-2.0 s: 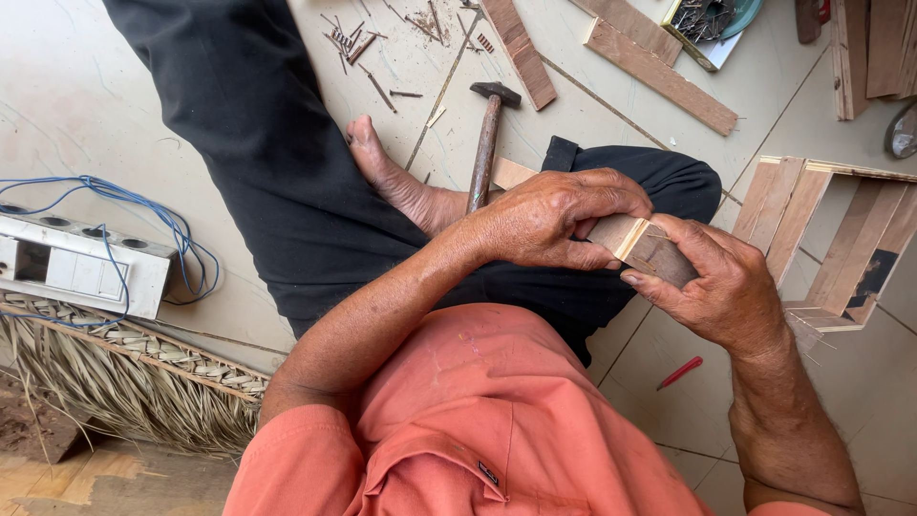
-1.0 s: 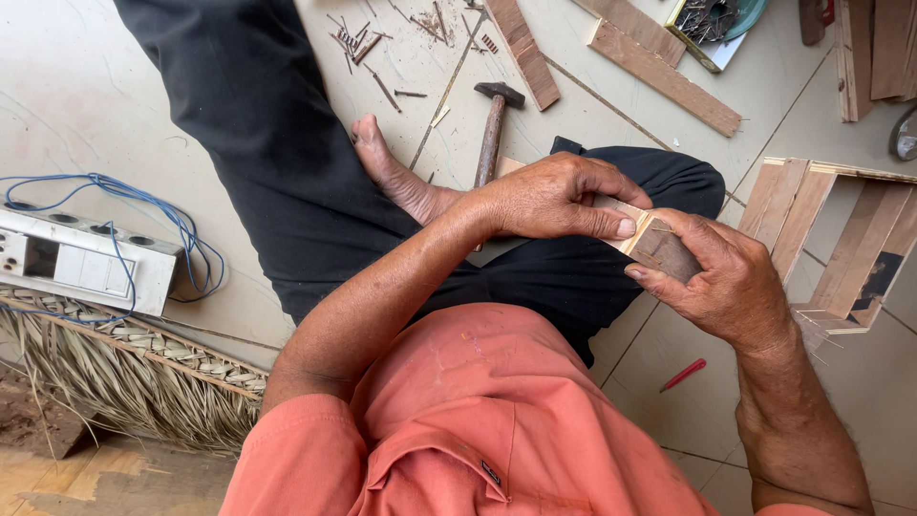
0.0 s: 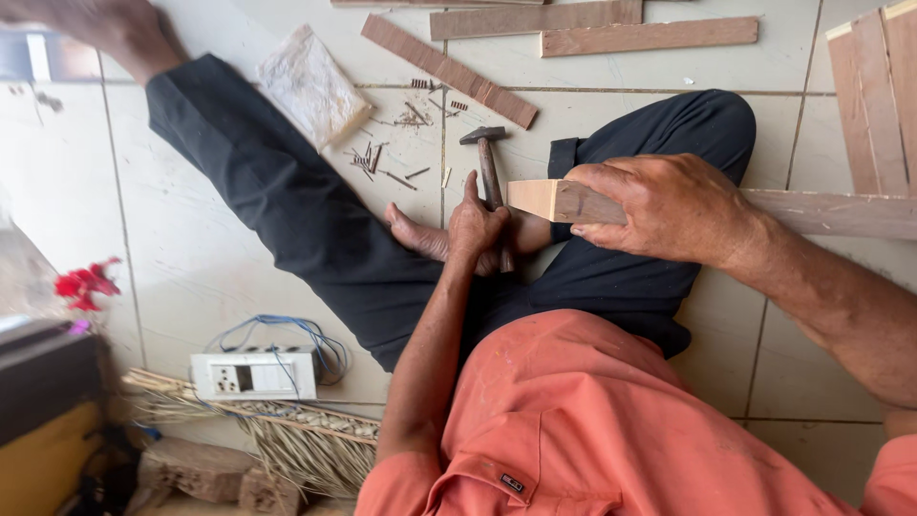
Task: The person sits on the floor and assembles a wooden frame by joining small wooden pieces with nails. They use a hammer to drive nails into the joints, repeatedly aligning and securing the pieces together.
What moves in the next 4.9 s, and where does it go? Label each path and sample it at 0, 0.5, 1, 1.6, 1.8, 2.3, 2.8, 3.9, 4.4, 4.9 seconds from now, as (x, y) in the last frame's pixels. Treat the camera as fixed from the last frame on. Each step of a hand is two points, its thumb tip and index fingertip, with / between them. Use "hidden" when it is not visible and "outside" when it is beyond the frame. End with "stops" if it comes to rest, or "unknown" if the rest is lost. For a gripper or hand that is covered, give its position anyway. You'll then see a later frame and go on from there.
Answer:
hammer: (490, 183) (394, 244) (467, 292) (299, 471) (418, 306) (450, 284) (531, 286) (588, 180) (507, 277) (366, 387)
long plywood strip with nails: (781, 212) (747, 212) (732, 221) (728, 226) (728, 230) (750, 233) (646, 214) (648, 216) (773, 245) (746, 241)
left hand: (507, 207)/(468, 169) (449, 323)/(430, 258) (459, 393)/(455, 329) (453, 413)/(454, 333) (449, 397)/(450, 355) (446, 404)/(457, 329) (506, 387)/(509, 316) (580, 289)/(558, 219) (500, 372)/(496, 308) (473, 413)/(472, 335)
right hand: (578, 234)/(574, 182) (554, 236)/(550, 174) (541, 234)/(539, 176) (534, 232)/(529, 174) (538, 235)/(537, 181) (566, 234)/(568, 180) (621, 237)/(622, 179) (622, 241)/(622, 181) (574, 234)/(579, 185) (555, 235)/(560, 182)

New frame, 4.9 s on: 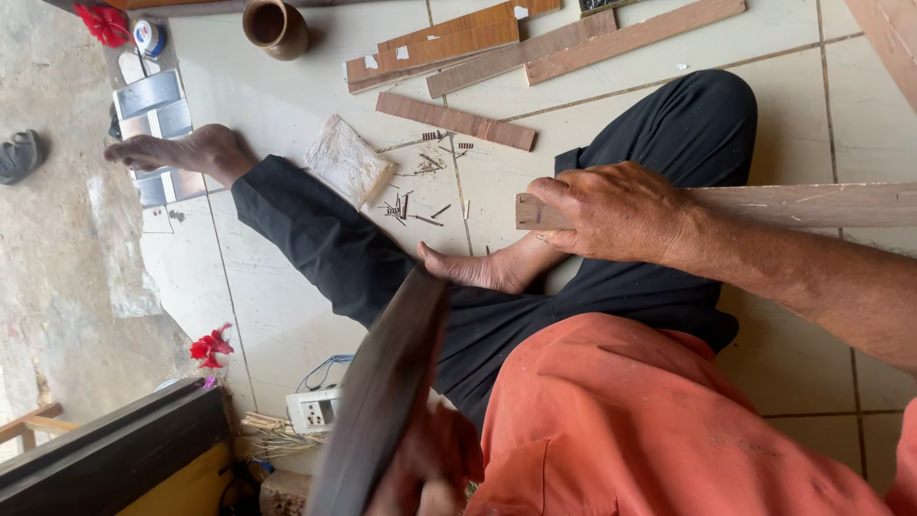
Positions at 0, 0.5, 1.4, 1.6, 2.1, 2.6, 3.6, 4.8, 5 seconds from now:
hammer: (384, 401) (423, 403) (465, 304) (428, 416) (472, 300) (444, 275) (492, 123) (451, 166) (450, 169)
long plywood strip with nails: (745, 205) (746, 206) (745, 208) (739, 211) (738, 210) (747, 197) (593, 51) (505, 56) (504, 55)
left hand: (475, 413)/(469, 345) (474, 396)/(473, 340) (472, 384)/(475, 342) (476, 386)/(478, 343) (473, 371)/(478, 338) (474, 339)/(461, 310) (544, 200)/(517, 163) (534, 190)/(500, 176) (536, 193)/(501, 181)
right hand: (553, 241)/(545, 192) (553, 238)/(547, 189) (547, 240)/(539, 193) (550, 246)/(539, 195) (545, 240)/(545, 196) (572, 256)/(552, 203) (588, 182)/(536, 168) (510, 87)/(487, 86) (511, 85)/(486, 88)

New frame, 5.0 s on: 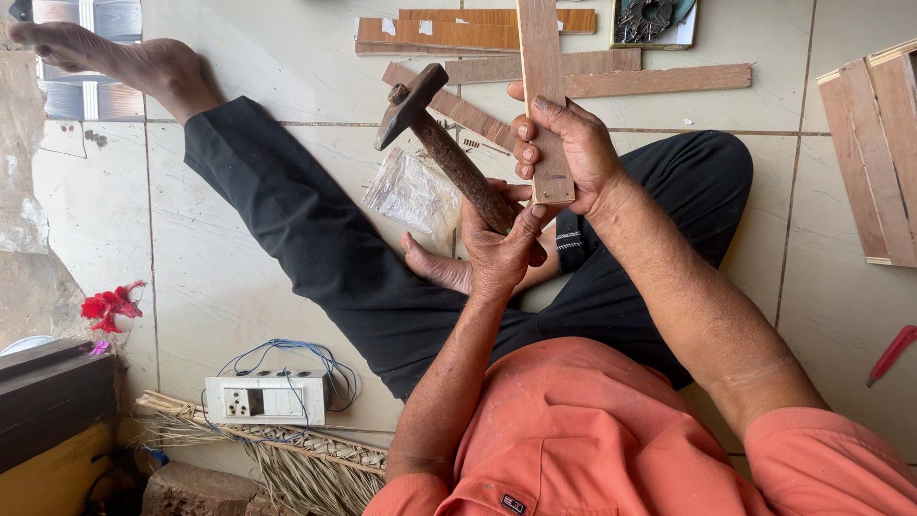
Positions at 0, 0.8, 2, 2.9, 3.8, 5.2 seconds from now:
hammer: (456, 163) (448, 169) (483, 339) (470, 355) outside (442, 307)
long plywood strip with nails: (542, 64) (552, 63) (521, 115) (514, 116) (519, 106) (573, 90)
left hand: (538, 208)/(504, 188) (537, 211)/(507, 198) (479, 424)/(474, 375) (470, 419)/(480, 390) (447, 500)/(472, 472) (435, 356)/(477, 339)
right hand: (544, 96)/(512, 91) (549, 102)/(521, 92) (519, 167)/(493, 143) (515, 173)/(485, 153) (514, 172)/(488, 151) (554, 123)/(534, 100)

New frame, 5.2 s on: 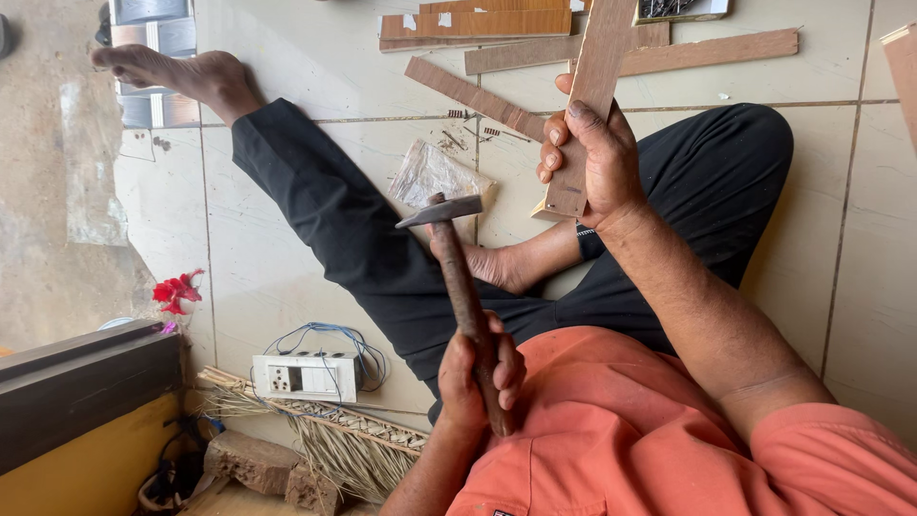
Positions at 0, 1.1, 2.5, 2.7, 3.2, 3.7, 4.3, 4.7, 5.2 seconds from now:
hammer: (463, 294) (417, 304) (509, 288) (509, 284) (466, 301) (305, 440) (498, 281) (480, 289) (492, 285)
long plywood strip with nails: (598, 69) (594, 63) (598, 64) (588, 60) stops
left hand: (454, 342)/(498, 326) (436, 365)/(473, 334) (508, 369)/(503, 320) (502, 363)/(503, 318) (479, 407)/(492, 357) (437, 457)/(458, 404) (480, 365)/(485, 329) (471, 373)/(477, 334) (484, 357)/(473, 316)
right hand: (577, 104)/(558, 82) (571, 110)/(553, 90) (576, 103)/(559, 82) (563, 108)/(549, 86) (552, 112)/(536, 89) (551, 109)/(537, 87) (557, 112)/(543, 90) (553, 114)/(537, 90) (553, 124)/(539, 99)

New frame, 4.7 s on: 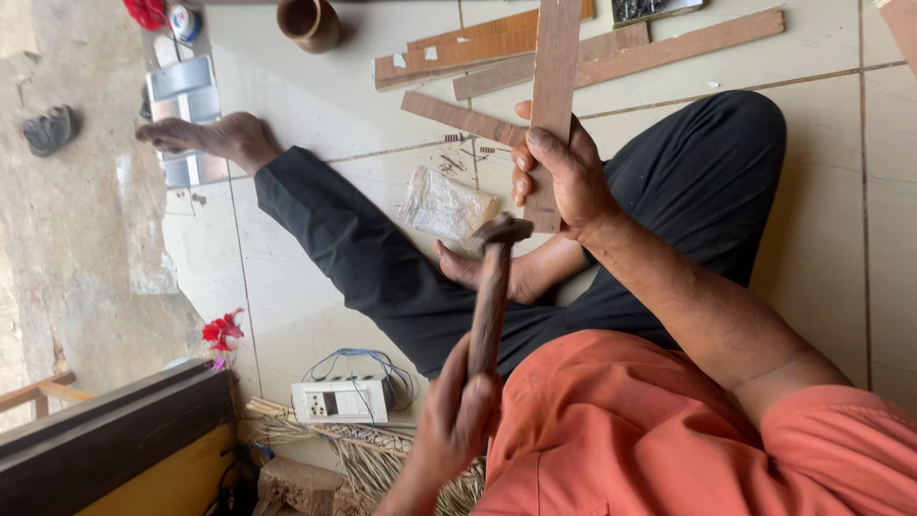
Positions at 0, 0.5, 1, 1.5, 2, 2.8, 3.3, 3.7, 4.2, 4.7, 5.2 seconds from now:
hammer: (490, 301) (495, 299) (487, 299) (485, 278) (498, 269) (478, 267) (462, 282) (425, 259) stops
long plywood strip with nails: (555, 72) (555, 76) (565, 80) (712, 1) outside outside outside (774, 92) (769, 127) (757, 125) (725, 87)
short plywood strip: hidden hidden hidden (594, 189) (608, 187) (667, 157) (859, 55) hidden hidden hidden hidden
short reddish plywood strip: (468, 122) (468, 122) (468, 122) (468, 122) (468, 122) (468, 122) (468, 122) (461, 124) (467, 102) (457, 163) (466, 181)
left hand: (485, 383)/(489, 346) (495, 367)/(483, 328) (493, 352)/(487, 313) (533, 285)/(537, 287) (542, 288)/(547, 294) (531, 305)/(514, 282) (517, 214)/(503, 196) (563, 151)/(561, 112) (555, 92)/(540, 66) (529, 152)/(493, 141) (545, 165)/(510, 128)
right hand: (533, 129)/(517, 108) (534, 138)/(520, 117) (544, 130)/(532, 109) (725, 17)/(686, 12) (733, 38)/(691, 26) outside (906, 47)/outside (853, 146)/(888, 77) (880, 169)/(889, 90) (868, 156)/(876, 88) (846, 97)/(842, 25)

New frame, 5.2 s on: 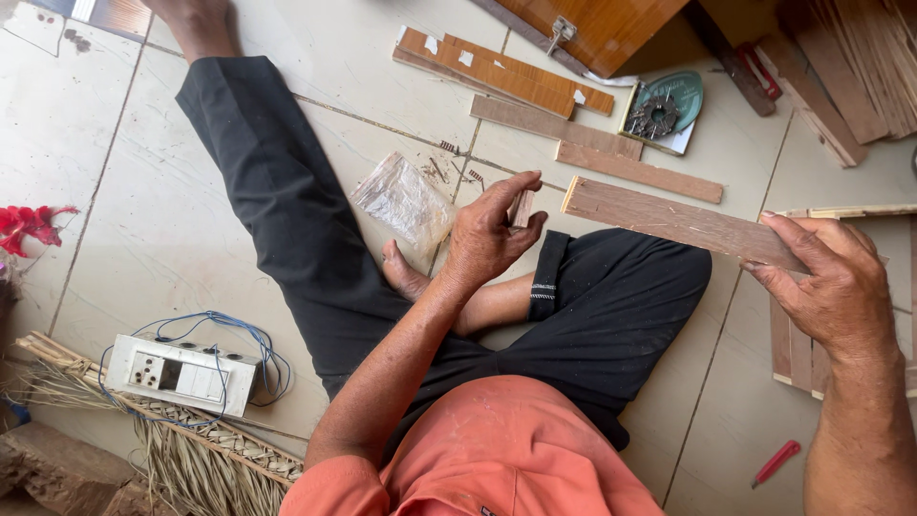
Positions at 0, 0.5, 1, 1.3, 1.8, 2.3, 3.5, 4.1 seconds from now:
long plywood strip with nails: (682, 225) (670, 203) (675, 204) (708, 214) (723, 209) (723, 204) (715, 188) (694, 191)
short reddish plywood strip: (519, 208) (529, 214) (538, 213) (547, 208) (561, 210) (559, 211) (524, 209) (515, 199)
left hand: (542, 218)/(533, 171) (565, 248)/(557, 176) (575, 244)/(567, 179) (580, 236)/(565, 171) (590, 235)/(578, 177) (590, 235)/(577, 177) (554, 232)/(545, 174) (536, 225)/(532, 169)
right hand: (750, 272)/(771, 225) (735, 238)/(741, 189) (662, 252)/(671, 175) (565, 243)/(571, 171) (573, 236)/(578, 173) (576, 236)/(573, 172) (557, 221)/(562, 168) (533, 225)/(541, 171)

